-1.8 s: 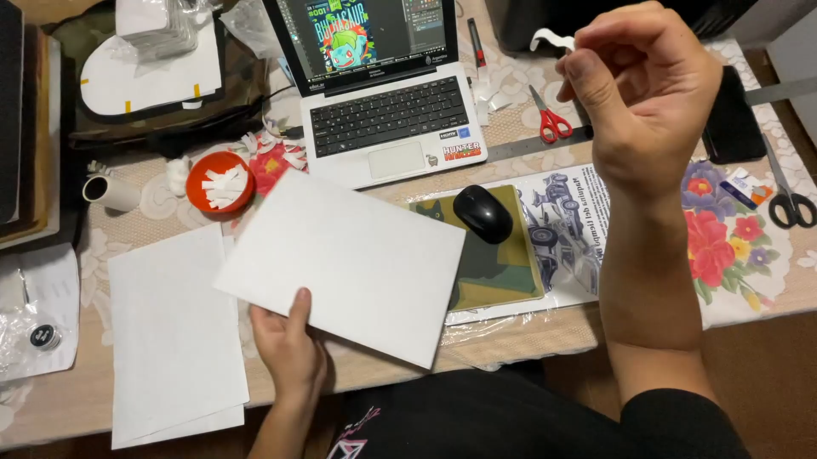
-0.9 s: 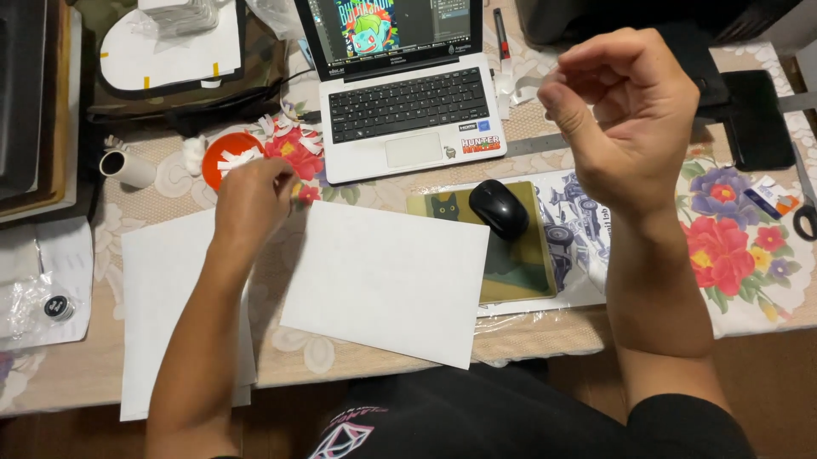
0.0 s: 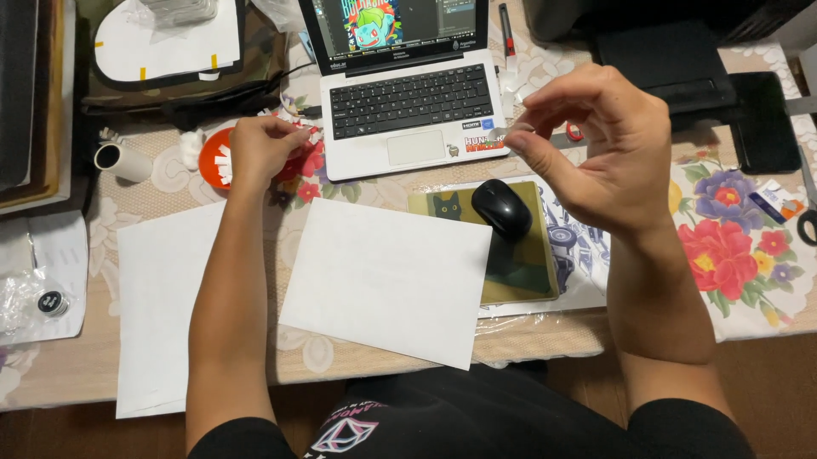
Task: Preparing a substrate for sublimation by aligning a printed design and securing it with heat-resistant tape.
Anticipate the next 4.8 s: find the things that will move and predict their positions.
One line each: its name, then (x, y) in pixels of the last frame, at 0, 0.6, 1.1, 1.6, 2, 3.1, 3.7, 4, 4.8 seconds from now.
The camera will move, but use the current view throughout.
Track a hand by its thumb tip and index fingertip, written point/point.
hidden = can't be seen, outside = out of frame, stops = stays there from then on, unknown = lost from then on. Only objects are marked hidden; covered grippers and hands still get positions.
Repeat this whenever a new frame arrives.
small translucent tape strip: (508, 131) (473, 161) (479, 181) (467, 191) (465, 189) (468, 189) (470, 188) (473, 187) (488, 191)
small translucent tape strip: (306, 133) (432, 141) (466, 176) (469, 176) (472, 176) (480, 166) (478, 170) (484, 169) (506, 171)
left hand: (311, 131)/(303, 138) (418, 159)/(417, 152) (453, 202)/(451, 190) (460, 210)/(459, 194) (444, 203)/(460, 194) (452, 195)/(460, 188) (461, 198)/(464, 190) (462, 199)/(471, 193) (479, 218)/(478, 204)
right hand: (507, 135)/(534, 103) (465, 180)/(499, 142) (470, 192)/(493, 171) (470, 191)/(495, 182) (468, 191)/(489, 171) (469, 192)/(489, 183) (473, 187)/(497, 181) (477, 190)/(502, 184) (478, 200)/(537, 162)

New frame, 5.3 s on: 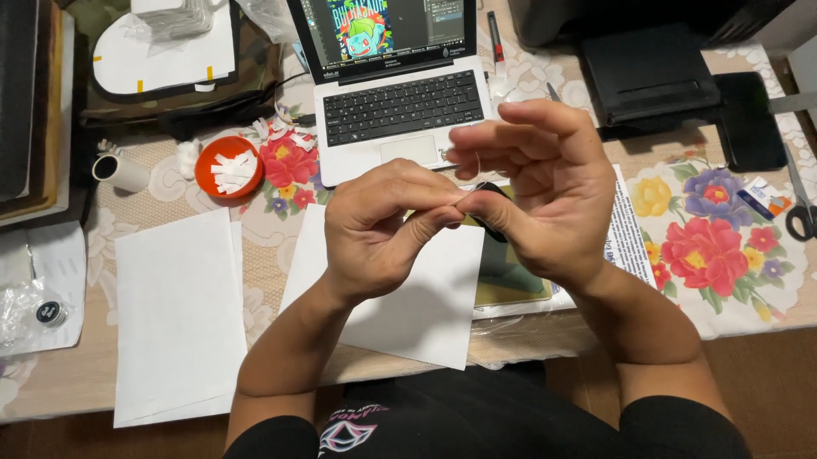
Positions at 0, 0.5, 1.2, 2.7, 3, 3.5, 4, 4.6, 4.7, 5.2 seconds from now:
small translucent tape strip: (468, 191) (462, 185) (458, 187) (476, 185) (480, 179) (486, 193) (478, 189) (469, 184) (477, 172) (475, 172)
small translucent tape strip: (476, 171) (465, 185) hidden hidden (480, 179) hidden hidden hidden (477, 172) (475, 172)
left hand: (456, 213)/(458, 205) (446, 189)/(443, 192) (456, 195)/(447, 200) (467, 198)/(477, 208) (462, 204)/(478, 215) (480, 216)/(486, 205) (501, 232)/(503, 200) (462, 196)/(469, 200) (455, 197)/(462, 204) (501, 222)/(500, 216)
right hand: (469, 210)/(507, 117) (483, 176)/(521, 148) (473, 177)/(510, 153) (488, 167)/(486, 193) (496, 200)/(461, 183) (502, 171)/(483, 206) (513, 149)/(487, 208) (476, 180)/(452, 175) (473, 171)/(445, 180) (502, 154)/(488, 222)

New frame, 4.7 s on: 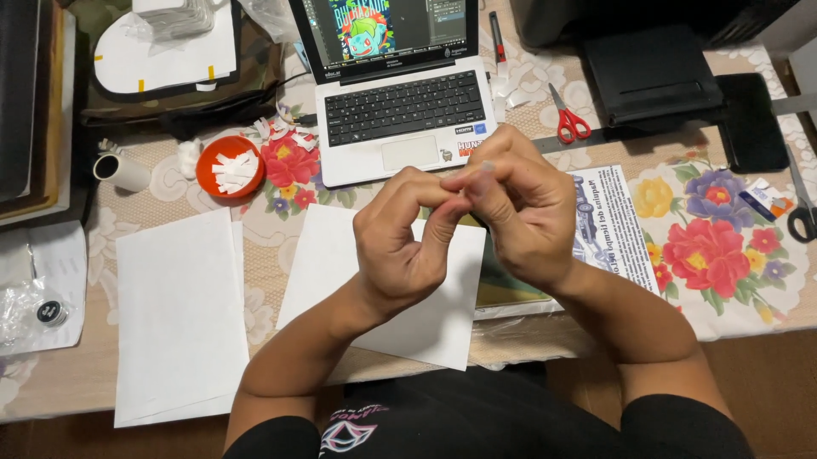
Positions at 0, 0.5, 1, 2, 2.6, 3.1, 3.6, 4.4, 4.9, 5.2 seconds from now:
white transfer paper sheet with substrate: (383, 286) (383, 286) (383, 286) (383, 286) (383, 286) (383, 286) (379, 284) (345, 127) (397, 97) (254, 80)
small translucent tape strip: (480, 173) (478, 174) (476, 175) (486, 199) (217, 167) hidden hidden hidden hidden hidden
small translucent tape strip: (480, 173) (478, 174) (476, 175) (486, 199) (217, 167) hidden hidden hidden hidden hidden
small translucent tape strip: hidden hidden hidden hidden hidden hidden hidden (483, 58) (525, 118) (460, 108)
left hand: (458, 199)/(465, 205) (504, 224)/(502, 218) (473, 210)/(469, 216) (475, 208)/(478, 206) (212, 167)/(217, 180) (320, 227)/(302, 211) (337, 238)/(307, 206) (423, 440)/(425, 393) (450, 259)/(415, 185) (371, 184)/(367, 167)
right hand: (475, 173)/(447, 182) (505, 155)/(490, 223) (479, 177)/(456, 201) (506, 153)/(484, 188) (454, 151)/(458, 170) (431, 257)/(432, 196) (415, 265)/(423, 213) (466, 136)/(490, 125) (450, 183)/(436, 155) (433, 224)/(487, 229)

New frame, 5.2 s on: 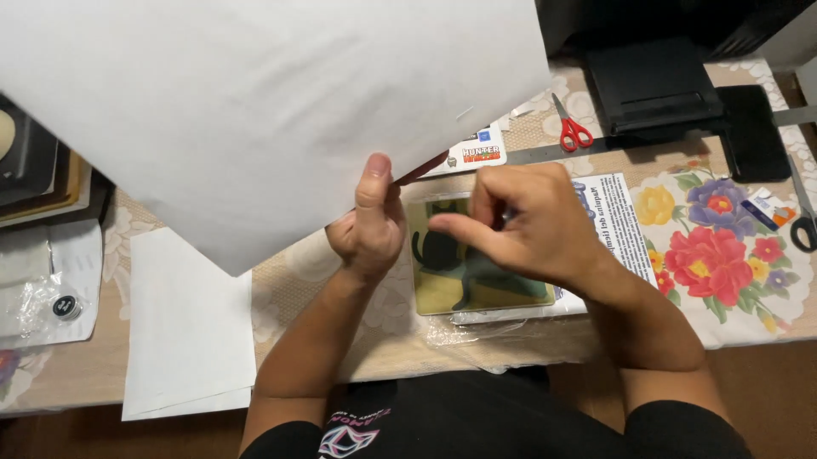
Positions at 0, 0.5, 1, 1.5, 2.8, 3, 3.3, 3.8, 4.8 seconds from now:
white transfer paper sheet with substrate: (274, 83) (369, 88) (392, 83) (359, 91) (336, 96) (327, 101) (315, 102) (304, 112) (254, 133)
small translucent tape strip: (466, 115) hidden hidden hidden hidden (455, 175) (457, 180) (448, 186) (442, 167)
left hand: (379, 186)/(376, 170) (434, 174)/(431, 176) (461, 176)/(464, 201) (453, 168)/(463, 157) (446, 172)/(446, 162) (441, 171)/(451, 173) (446, 170)/(446, 159) (435, 158)/(419, 144) (394, 153)/(366, 135)
right hand: (438, 223)/(490, 229) (478, 176)/(502, 190) (481, 171)/(490, 181) (474, 182)/(481, 197) (458, 189)/(483, 179) (480, 161)/(472, 164) (468, 165)/(472, 164) (460, 171)/(468, 172) (439, 183)/(454, 174)

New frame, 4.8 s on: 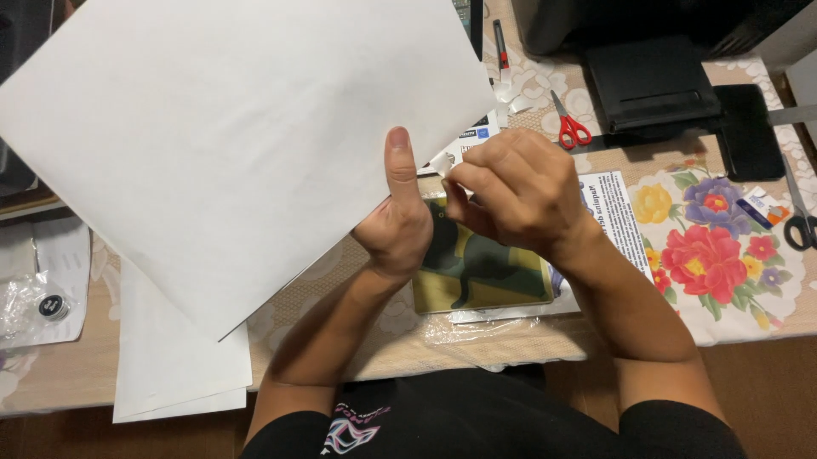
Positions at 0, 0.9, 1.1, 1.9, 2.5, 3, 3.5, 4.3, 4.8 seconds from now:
white transfer paper sheet with substrate: (249, 128) (433, 100) (441, 102) (305, 214) (390, 260) stops
small translucent tape strip: (442, 163) hidden hidden (526, 80) (537, 84) (563, 62) (564, 72) (522, 99) (504, 125)
left hand: (393, 149)/(364, 130) (421, 146)/(414, 148) (432, 163)/(425, 167) (377, 257)/(385, 263) (428, 355)/(423, 366) (472, 156)/(464, 162) (504, 120)/(509, 120) (482, 99)/(489, 104) (479, 127)/(482, 132)
right hand: (438, 180)/(454, 171) (460, 173)/(466, 120) (468, 159)/(475, 116) (533, 96)/(553, 92) (552, 89)/(564, 70) (570, 55)/(599, 45) (556, 76)/(606, 49) (510, 108)/(560, 68) (493, 134)/(541, 98)

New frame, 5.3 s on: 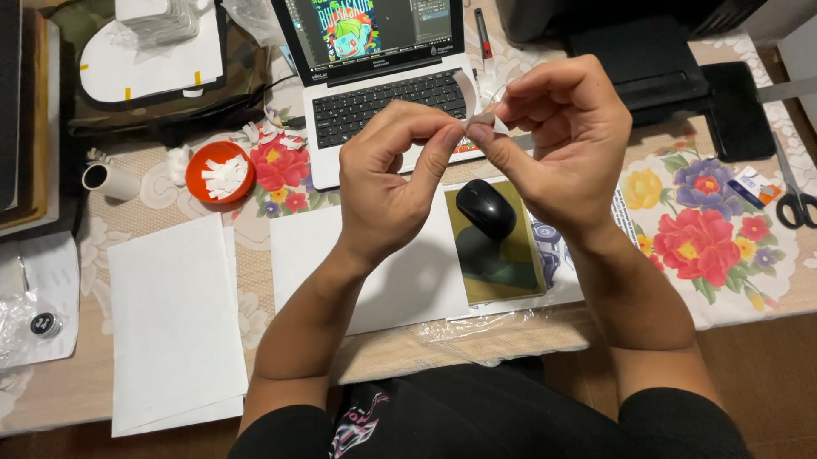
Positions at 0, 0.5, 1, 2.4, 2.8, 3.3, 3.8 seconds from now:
small translucent tape strip: (483, 121) (494, 130) (496, 130) (480, 132) (479, 139) stops
curved translucent tape strip: (467, 92) (470, 101) (477, 100) (472, 105) (471, 114) (465, 111) (471, 119)
left hand: (455, 131)/(460, 132) (464, 135)/(465, 143) (469, 134)/(467, 145) (447, 141)/(460, 150) (446, 137)/(451, 149) (447, 140)/(457, 152) (451, 143)/(453, 159)
right hand: (468, 128)/(517, 91) (470, 130)/(525, 86) (474, 131)/(529, 88) (462, 138)/(492, 125) (458, 140)/(486, 132) (461, 147)/(490, 135) (463, 150)/(490, 139)

